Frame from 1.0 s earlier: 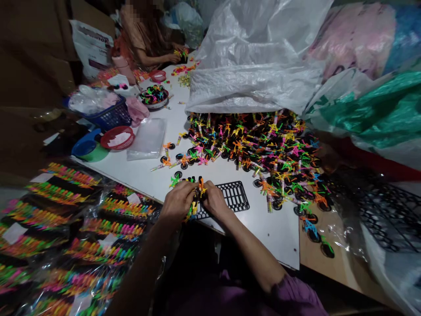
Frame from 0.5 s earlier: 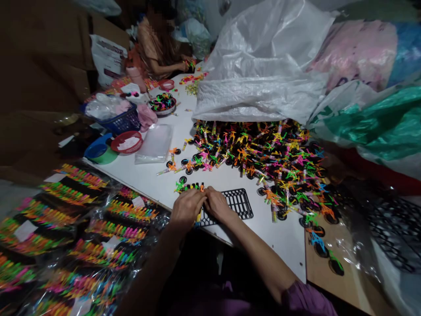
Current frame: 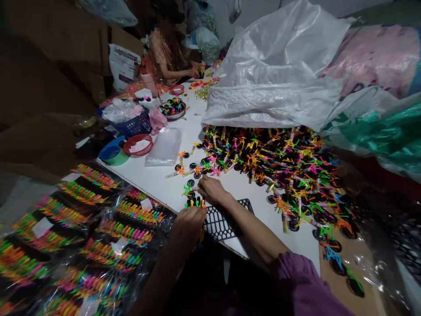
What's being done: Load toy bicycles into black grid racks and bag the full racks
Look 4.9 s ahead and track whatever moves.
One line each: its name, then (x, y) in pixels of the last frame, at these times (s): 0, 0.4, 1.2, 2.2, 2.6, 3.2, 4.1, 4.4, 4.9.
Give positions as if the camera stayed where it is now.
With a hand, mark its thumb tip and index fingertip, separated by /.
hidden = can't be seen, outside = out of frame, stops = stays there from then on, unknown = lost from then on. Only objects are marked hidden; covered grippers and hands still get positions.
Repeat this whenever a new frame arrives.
black grid rack: (220, 220) (219, 204) (219, 202) (218, 203) (212, 205) (213, 208) (214, 208) stops
green toy bicycle: (189, 189) (218, 182) (215, 195) (205, 210) (202, 216) stops
pink toy bicycle: (215, 169) (215, 169) (215, 169) (215, 169) (215, 169) (213, 174) (215, 194) (205, 190) (203, 189)
left hand: (204, 215)/(208, 211) (210, 193)/(207, 188) (211, 206)/(200, 206) (207, 222)/(212, 218) (199, 220)/(202, 224) (203, 222)/(204, 221) (194, 198)/(199, 192) (199, 196)/(204, 192) (206, 195)/(208, 190)
right hand: (201, 188)/(203, 186) (225, 194)/(226, 194) (217, 208)/(217, 206) (208, 218)/(205, 216) (223, 177)/(218, 175) (218, 170)/(215, 169) (210, 201)/(206, 199) (205, 198)/(201, 195) (206, 200)/(199, 195)

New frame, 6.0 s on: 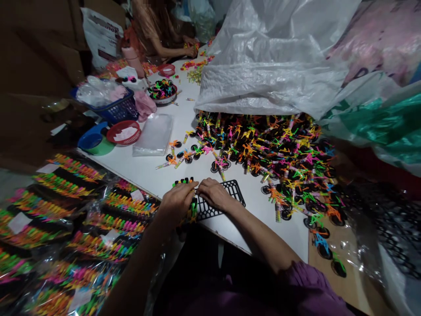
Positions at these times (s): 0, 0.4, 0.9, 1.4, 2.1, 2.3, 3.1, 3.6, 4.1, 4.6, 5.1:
black grid rack: (212, 200) (212, 201) (209, 206) (211, 204) (212, 204) (213, 203) (211, 210) (201, 212) (202, 213) (202, 210) (206, 214)
pink toy bicycle: (220, 164) (220, 164) (219, 167) (217, 179) (202, 186) (201, 186) (196, 190) (192, 191) stops
orange and blue toy bicycle: hidden hidden hidden hidden hidden hidden (183, 156) (196, 160) (208, 163) (220, 167) (222, 168)
left hand: (194, 190)/(198, 184) (194, 191)/(198, 185) (194, 193)/(198, 187) (194, 193)/(199, 191) (195, 193)/(200, 189) (197, 195)/(201, 188) (197, 198)/(201, 198) (186, 205)/(194, 203) (188, 202)/(195, 201) (190, 199)/(195, 197) (195, 201)/(198, 199)
right hand: (199, 194)/(198, 194) (201, 191)/(200, 192) (213, 179)/(213, 178) (207, 188)/(207, 189) (204, 194)/(198, 191) (204, 195)/(198, 191) (200, 197)/(199, 199) (171, 171)/(171, 166) (177, 170)/(174, 163) (212, 176)/(207, 173) (219, 173)/(216, 170)

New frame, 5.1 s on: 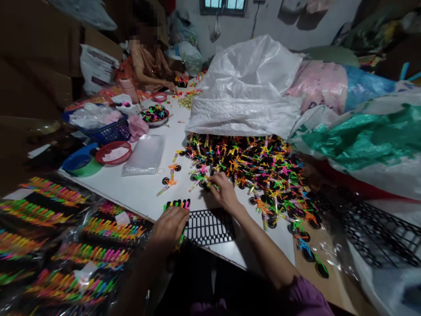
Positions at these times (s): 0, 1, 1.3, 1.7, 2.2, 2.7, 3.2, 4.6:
black grid rack: (199, 227) (210, 213) (213, 215) (214, 222) (209, 215) (208, 220) (204, 218) (211, 219)
orange and blue toy bicycle: (212, 182) (213, 206) (211, 217) (223, 214) (205, 224) (198, 230) (196, 225) (196, 225)
green toy bicycle: (197, 176) (197, 176) (197, 176) (197, 176) (197, 176) (197, 176) (196, 184) (203, 198)
left hand: (187, 215)/(190, 213) (205, 204)/(201, 192) (223, 218)/(216, 200) (198, 216)/(191, 199) (199, 234)/(201, 225) (197, 239)/(202, 236) (191, 236)/(200, 232) (204, 202)/(203, 204)
right hand: (209, 187)/(206, 184) (215, 216)/(215, 213) (213, 234)/(216, 230) (209, 226)/(213, 224) (205, 229)/(199, 222) (203, 226)/(200, 227) (199, 194)/(198, 196) (202, 207)/(199, 205)

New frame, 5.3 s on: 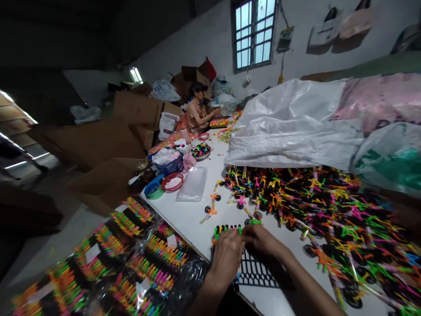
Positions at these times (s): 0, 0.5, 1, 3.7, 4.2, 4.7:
green toy bicycle: (253, 220) (246, 211) (253, 220) hidden hidden (270, 259)
right hand: (243, 234)/(241, 234) (242, 222)/(239, 222) (248, 230)/(247, 222) unknown

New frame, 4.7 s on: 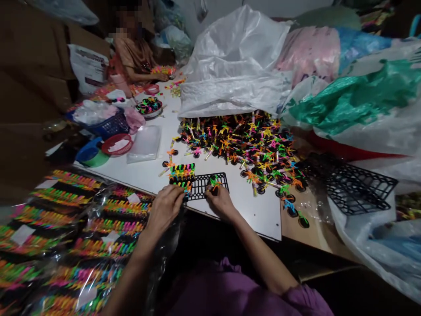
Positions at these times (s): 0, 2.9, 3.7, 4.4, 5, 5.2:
green toy bicycle: (214, 183) (195, 187) hidden hidden hidden hidden
yellow and pink toy bicycle: hidden (213, 157) (206, 160) (207, 165) (198, 176) (196, 172)
left hand: (185, 194)/(186, 190) (196, 196)/(198, 198) (189, 180)/(189, 177) (194, 175)/(197, 176) (198, 177)/(197, 171) (197, 176)/(198, 178)
right hand: (206, 191)/(205, 190) (214, 168)/(211, 166) (207, 168)/(211, 169) (205, 166)/(210, 167) (201, 183)/(197, 180) (199, 183)/(196, 181)

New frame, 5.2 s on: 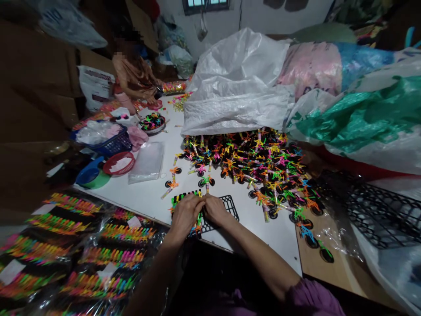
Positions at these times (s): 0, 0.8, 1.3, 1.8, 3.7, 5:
black grid rack: (207, 216) (203, 219) (203, 213) (205, 217) (205, 214) (202, 234)
green toy bicycle: (207, 181) (210, 187) (211, 200) (211, 214) (203, 216) hidden
orange toy bicycle: hidden hidden hidden hidden (228, 169) (243, 205)
left hand: (202, 201)/(203, 202) (194, 207)/(200, 208) (193, 199)/(198, 202) (201, 226)/(204, 222) (195, 231)/(205, 222) (200, 232)/(203, 222)
right hand: (204, 205)/(200, 202) (212, 196)/(216, 200) unknown

